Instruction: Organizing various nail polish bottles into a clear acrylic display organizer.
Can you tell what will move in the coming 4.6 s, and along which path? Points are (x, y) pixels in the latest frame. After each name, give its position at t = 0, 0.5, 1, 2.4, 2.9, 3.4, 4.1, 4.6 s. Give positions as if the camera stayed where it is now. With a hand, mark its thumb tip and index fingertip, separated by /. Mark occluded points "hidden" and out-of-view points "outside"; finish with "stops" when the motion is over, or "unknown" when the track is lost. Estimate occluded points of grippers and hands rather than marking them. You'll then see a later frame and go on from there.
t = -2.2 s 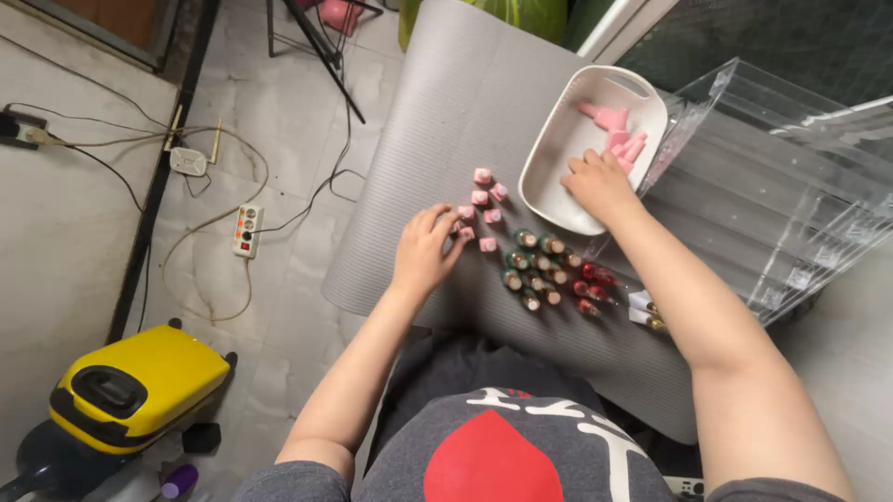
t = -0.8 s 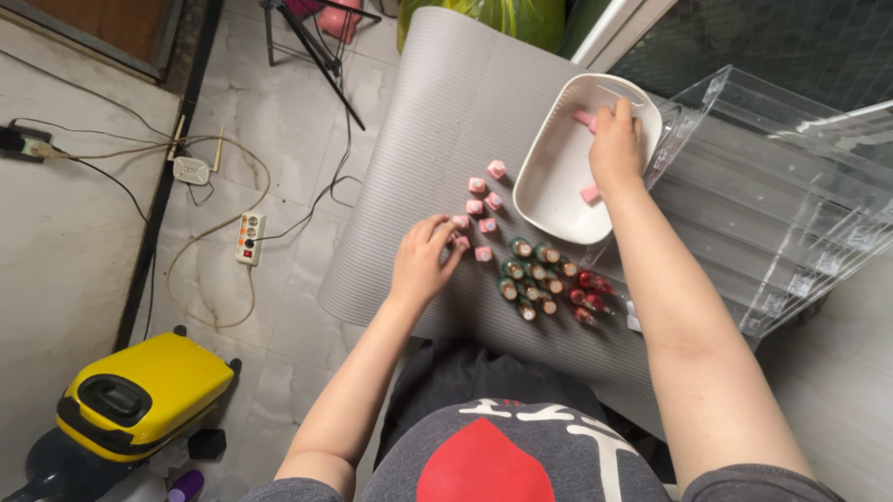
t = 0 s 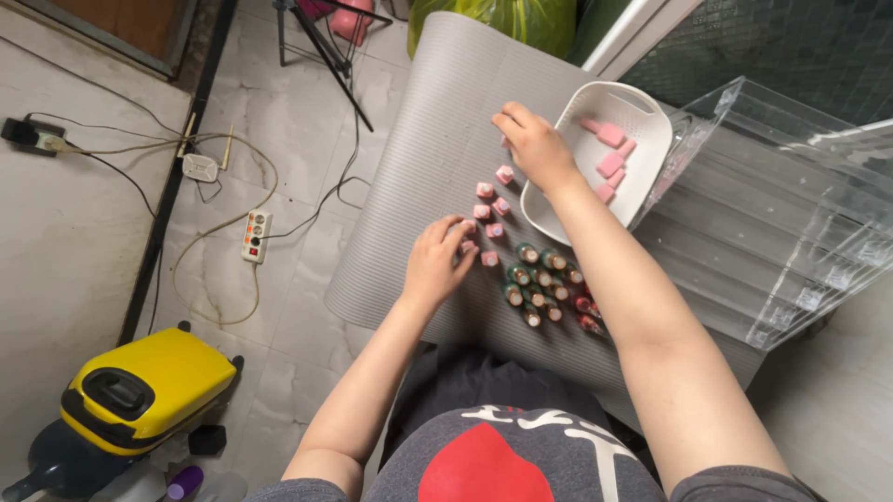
pink nail polish bottle: (604, 132) (588, 142) (578, 149) (491, 158) stops
pink nail polish bottle: hidden hidden hidden (629, 147) (588, 144) (532, 139) (467, 186) (468, 189)
pink nail polish bottle: (608, 187) (608, 187) (608, 187) (608, 187) (608, 187) (608, 187) (608, 187) (582, 167)
left hand: (474, 250)/(469, 225) (468, 247)/(463, 224) (468, 248)/(463, 223) (471, 247)/(465, 220) (469, 248)/(464, 219) (466, 245)/(460, 219) (457, 250)/(449, 233) (460, 254)/(456, 231)
right hand: (509, 135)/(494, 119) (571, 117)/(572, 103) (581, 150)/(579, 147) (595, 162)/(600, 147) (582, 163)/(579, 142) (529, 139)/(533, 125) (463, 187)/(469, 168) (573, 192)/(575, 177)

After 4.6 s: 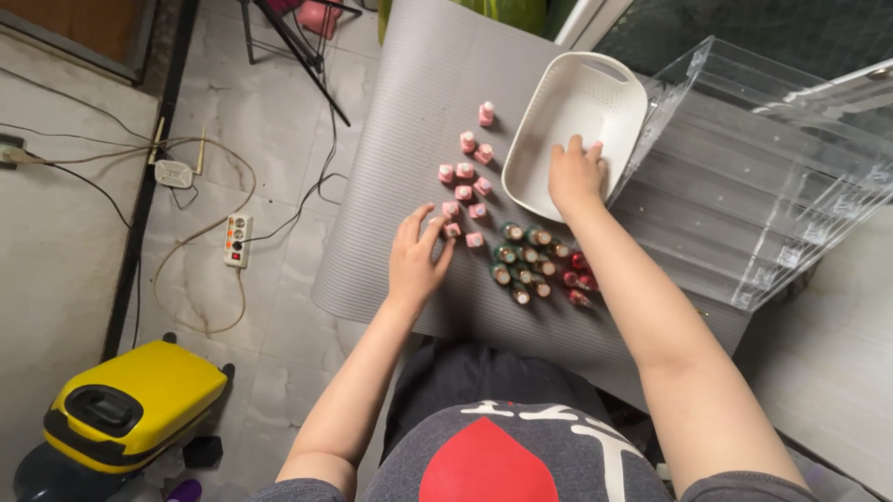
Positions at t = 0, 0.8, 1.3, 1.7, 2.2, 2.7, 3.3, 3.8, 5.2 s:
pink nail polish bottle: (575, 139) (539, 120) (507, 118) (505, 136) stops
left hand: (451, 240)/(445, 217) (448, 245)/(444, 221) (448, 248)/(441, 227) (448, 249)/(443, 224) (495, 260)/(491, 218) (564, 310)/(572, 263) (571, 328)/(584, 287) (579, 329)/(591, 289) (600, 278)/(613, 239)
right hand: (559, 171)/(560, 156) (539, 123)/(550, 87) (505, 118)/(507, 109) (506, 135)/(504, 123) (578, 235)/(602, 195) (618, 317)/(647, 278) (635, 337)/(658, 302) (676, 337)/(697, 309) (814, 67)/(818, 65)

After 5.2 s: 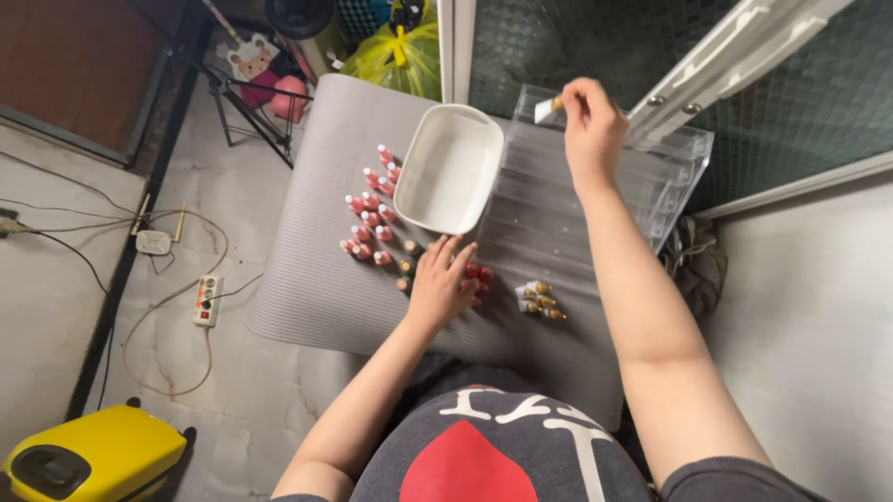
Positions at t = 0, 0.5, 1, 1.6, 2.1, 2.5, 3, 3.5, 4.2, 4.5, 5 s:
white polish bottle with gold cap: hidden hidden hidden (579, 298) (688, 133) (689, 134) (702, 128) stops
white polish bottle with gold cap: hidden hidden hidden hidden hidden hidden (618, 108) (601, 101) stops
white polish bottle with gold cap: hidden hidden hidden hidden hidden hidden hidden hidden (545, 306) (624, 213) (664, 121)
left hand: (471, 281)/(472, 244) (473, 281)/(473, 246) (523, 305)/(533, 284) (535, 310)/(540, 296) (526, 303)/(532, 294) (532, 292)/(533, 284) (629, 96)/(629, 88) (610, 88)/(602, 83) (526, 276)/(525, 260) (530, 317)/(535, 296) (535, 321)/(534, 314)
right hand: (569, 91)/(570, 89) (549, 97)/(565, 74) (584, 296)/(571, 285) (592, 291)/(592, 284) (707, 114)/(716, 118) (695, 123)/(718, 115) (642, 235)/(648, 234) (554, 306)/(551, 292) (555, 307)/(561, 302) (649, 209)/(645, 208) (677, 86)/(684, 96)

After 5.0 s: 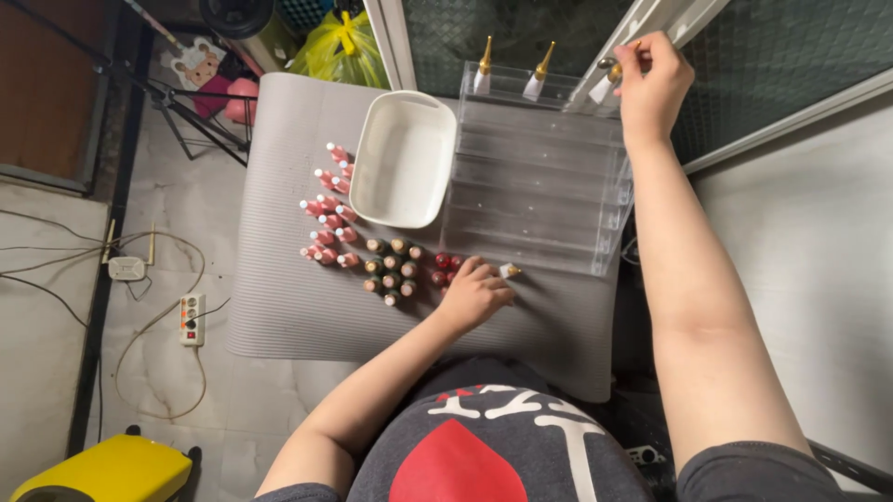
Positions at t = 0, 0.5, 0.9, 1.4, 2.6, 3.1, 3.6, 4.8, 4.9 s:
white polish bottle with gold cap: (511, 271) (511, 271) (511, 271) (511, 271) (516, 263) (543, 95) (519, 71) stops
red nail polish bottle: hidden hidden hidden hidden hidden hidden hidden (479, 241) (489, 202)
left hand: (510, 301)/(508, 294) (507, 289)/(510, 288) (528, 189)/(520, 181) (581, 83)/(578, 72) (495, 183)/(486, 175) (465, 218)/(458, 209) (427, 244)/(421, 235) (450, 285)/(448, 275) (450, 284)/(448, 276)
right hand: (618, 42)/(626, 52) (626, 62)/(647, 47) (589, 195)/(594, 189) (573, 249)/(574, 246) (518, 260)/(519, 256) (555, 80)/(552, 74) (507, 63)/(520, 53) (491, 232)/(490, 225) (504, 192)/(505, 189)

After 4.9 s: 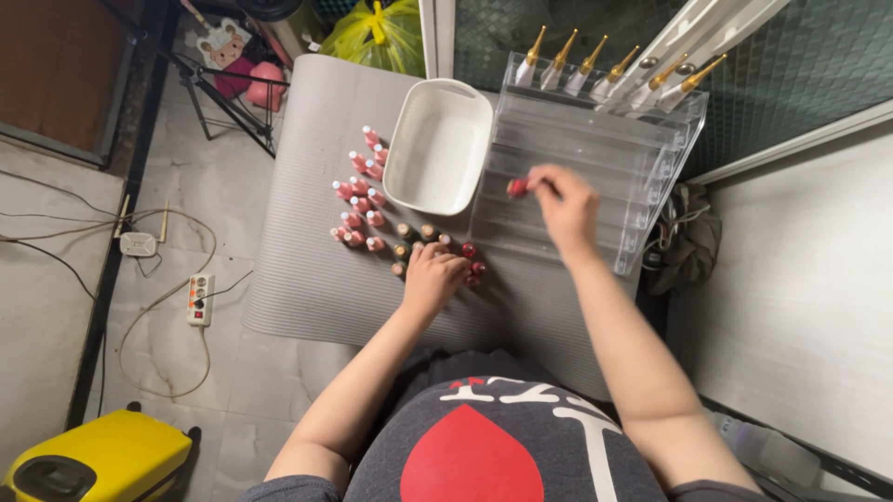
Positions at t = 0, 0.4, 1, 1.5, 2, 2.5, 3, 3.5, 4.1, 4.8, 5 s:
red nail polish bottle: (519, 187) (524, 84) (519, 95) (519, 95) (519, 95) (519, 95) (519, 95) (519, 114) (516, 122) stops
red nail polish bottle: hidden hidden (465, 244) (517, 212) (554, 101) (548, 137) stops
red nail polish bottle: hidden hidden hidden hidden hidden hidden hidden hidden hidden (559, 184) (599, 142)
left hand: (468, 271)/(466, 263) (466, 267)/(462, 259) (460, 242)/(456, 233) (516, 221)/(510, 200) (476, 266)/(475, 244) (471, 269)/(475, 251) (469, 269)/(474, 250) (467, 268)/(474, 248) (462, 252)/(466, 246) (509, 244)/(507, 214) (491, 271)/(490, 245)
right hand: (533, 179)/(534, 176) (536, 72)/(542, 64) (507, 190)/(505, 180) (511, 215)/(517, 201) (554, 92)/(561, 84) (549, 129)/(557, 122) (531, 105)/(546, 89) (524, 99)/(531, 97) (535, 130)/(548, 118) (558, 186)/(566, 176) (595, 142)/(604, 134)

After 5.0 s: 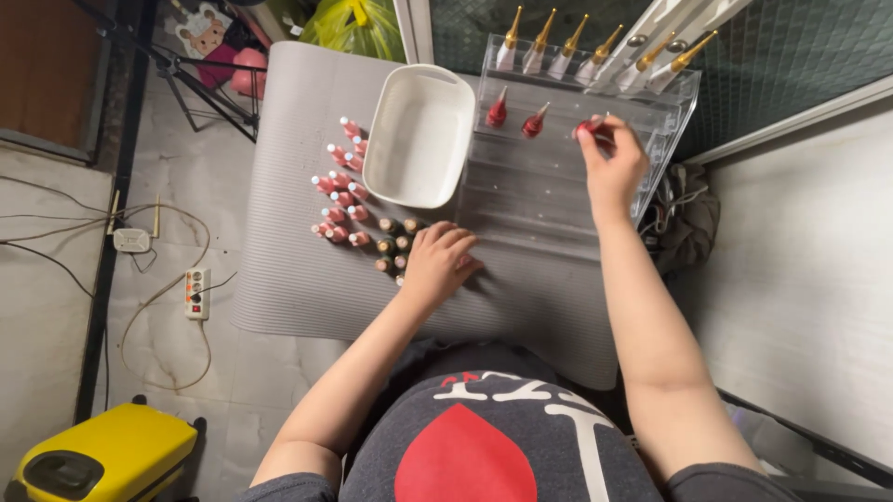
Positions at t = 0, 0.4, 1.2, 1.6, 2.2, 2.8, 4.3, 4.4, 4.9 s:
red nail polish bottle: (585, 130) (571, 128) stops
red nail polish bottle: hidden hidden (466, 264) (557, 183) (603, 128) stops
red nail polish bottle: hidden hidden hidden hidden hidden (508, 228) (631, 145) stops
left hand: (478, 265)/(476, 238) (471, 279)/(467, 262) (464, 269)/(454, 268) (457, 271)/(449, 272) (473, 263)/(474, 256) (502, 229)/(501, 219) (409, 266)/(399, 250) (404, 264)/(397, 247) (413, 258)/(408, 227)
right hand: (581, 129)/(590, 120) (569, 128)/(579, 119) (469, 267)/(465, 254) (572, 184)/(573, 182) (615, 113)/(622, 106) (587, 179)/(587, 165) (586, 196)/(597, 185) (555, 220)/(560, 209) (445, 253)/(434, 238)

